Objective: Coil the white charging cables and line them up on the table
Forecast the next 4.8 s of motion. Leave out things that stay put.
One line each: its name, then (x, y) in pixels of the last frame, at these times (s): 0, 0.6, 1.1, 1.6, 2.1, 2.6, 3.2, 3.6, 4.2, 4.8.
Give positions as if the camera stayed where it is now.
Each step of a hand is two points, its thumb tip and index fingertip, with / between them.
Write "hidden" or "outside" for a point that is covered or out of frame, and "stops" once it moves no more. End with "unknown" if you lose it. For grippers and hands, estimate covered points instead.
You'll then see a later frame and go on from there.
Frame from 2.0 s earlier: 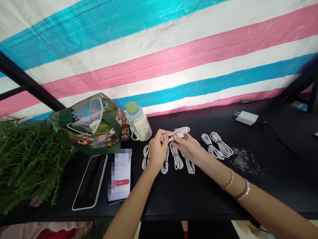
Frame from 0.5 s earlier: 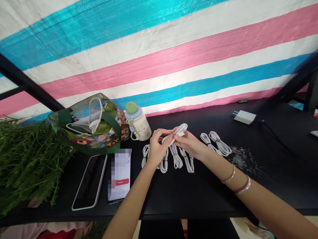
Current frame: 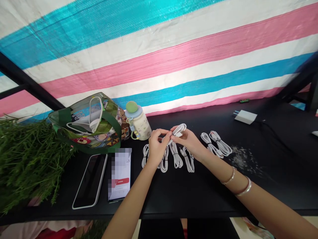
right hand: (167, 139)/(170, 132) (176, 127)/(170, 131) (168, 135)/(170, 128) (168, 135)/(171, 130) (168, 136)/(170, 131) (168, 137)/(170, 132) (169, 135)/(173, 130) (173, 131)/(173, 129) stops

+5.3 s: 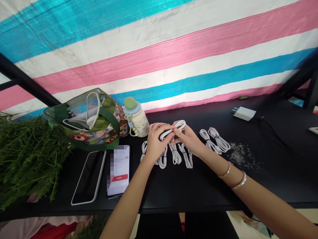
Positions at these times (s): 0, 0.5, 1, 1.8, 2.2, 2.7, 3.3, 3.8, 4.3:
white charging cable: (173, 129) (173, 129) (173, 130) (172, 130) (175, 128) (177, 128) (235, 126) (227, 139) (219, 140)
left hand: (172, 131)/(175, 129) (172, 132)/(175, 130) (169, 133)/(174, 130) (169, 130)/(174, 131) (168, 131)/(171, 126) (167, 130)/(171, 126) (171, 136)/(179, 139) (176, 138)/(183, 142) (183, 169)/(189, 156)
right hand: (172, 128)/(171, 127) (172, 127)/(171, 128) (173, 129)/(171, 129) (174, 126)/(171, 128) (182, 120)/(174, 124) (183, 114)/(180, 121) (231, 108)/(228, 116) (213, 126)/(215, 127) (209, 125)/(204, 126)

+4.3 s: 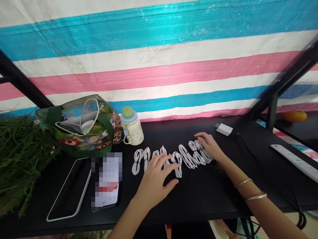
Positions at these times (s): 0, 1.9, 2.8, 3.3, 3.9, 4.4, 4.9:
left hand: (173, 178)/(179, 166) (203, 235)/(222, 234) unknown
right hand: (197, 138)/(193, 139) (199, 165)/(194, 168) unknown

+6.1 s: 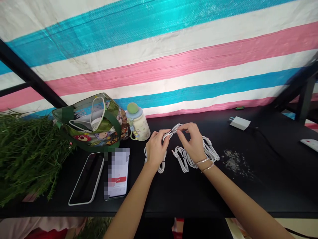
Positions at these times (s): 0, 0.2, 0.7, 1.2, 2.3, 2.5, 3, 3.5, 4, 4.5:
white charging cable: (171, 133) (172, 133) (172, 133) (172, 136) (172, 137) (173, 137) (171, 137) (173, 138) (176, 138) (180, 141)
left hand: (166, 136)/(169, 131) (167, 136)/(170, 132) (169, 136)/(172, 132) (170, 136)/(173, 132) (171, 138)/(172, 137) (172, 139)/(173, 138) (170, 138)/(172, 136) (172, 138)/(174, 138) (171, 137)/(174, 138) (173, 139)/(176, 141)
right hand: (178, 130)/(177, 131) (173, 132)/(173, 134) (175, 132)/(173, 134) (177, 130)/(175, 135) (175, 135)/(177, 137) (176, 136)/(178, 136) (178, 138)/(178, 137) (181, 135)/(181, 134) (188, 130)/(187, 130) (190, 129)/(191, 129)

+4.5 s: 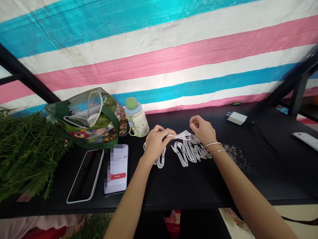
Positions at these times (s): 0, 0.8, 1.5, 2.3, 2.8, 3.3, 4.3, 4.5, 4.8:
white charging cable: (179, 136) (169, 126) (163, 120) (175, 126) (175, 126) (175, 129) stops
left hand: (172, 134)/(176, 136) (161, 126)/(164, 126) (157, 121)/(157, 120) (168, 131)/(170, 128) (167, 131)/(171, 126) (169, 136)/(173, 133) (169, 138)/(172, 126) (169, 136)/(173, 126) (167, 133)/(172, 128)
right hand: (190, 124)/(190, 124) (187, 126)/(187, 127) (169, 134)/(167, 134) (177, 125)/(174, 125) (176, 125)/(176, 125) (172, 128)/(175, 130) (171, 128)/(177, 131) (172, 127)/(178, 131) (177, 123)/(177, 131)

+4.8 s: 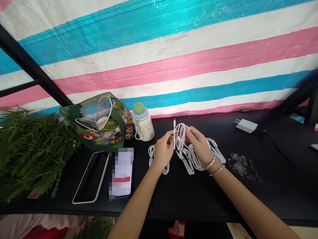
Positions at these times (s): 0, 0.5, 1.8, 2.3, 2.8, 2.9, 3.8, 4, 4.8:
white charging cable: (180, 136) (178, 137) (174, 136) (176, 137) (174, 138) (174, 137) (177, 139) (179, 138) (188, 137)
right hand: (184, 129)/(184, 138) (181, 135)/(178, 135) (180, 133)/(184, 132) (182, 131)/(181, 133) (178, 134)/(178, 134) (178, 134)/(178, 135) (179, 133)/(179, 136) (182, 131)/(180, 137) (187, 127)/(189, 131)

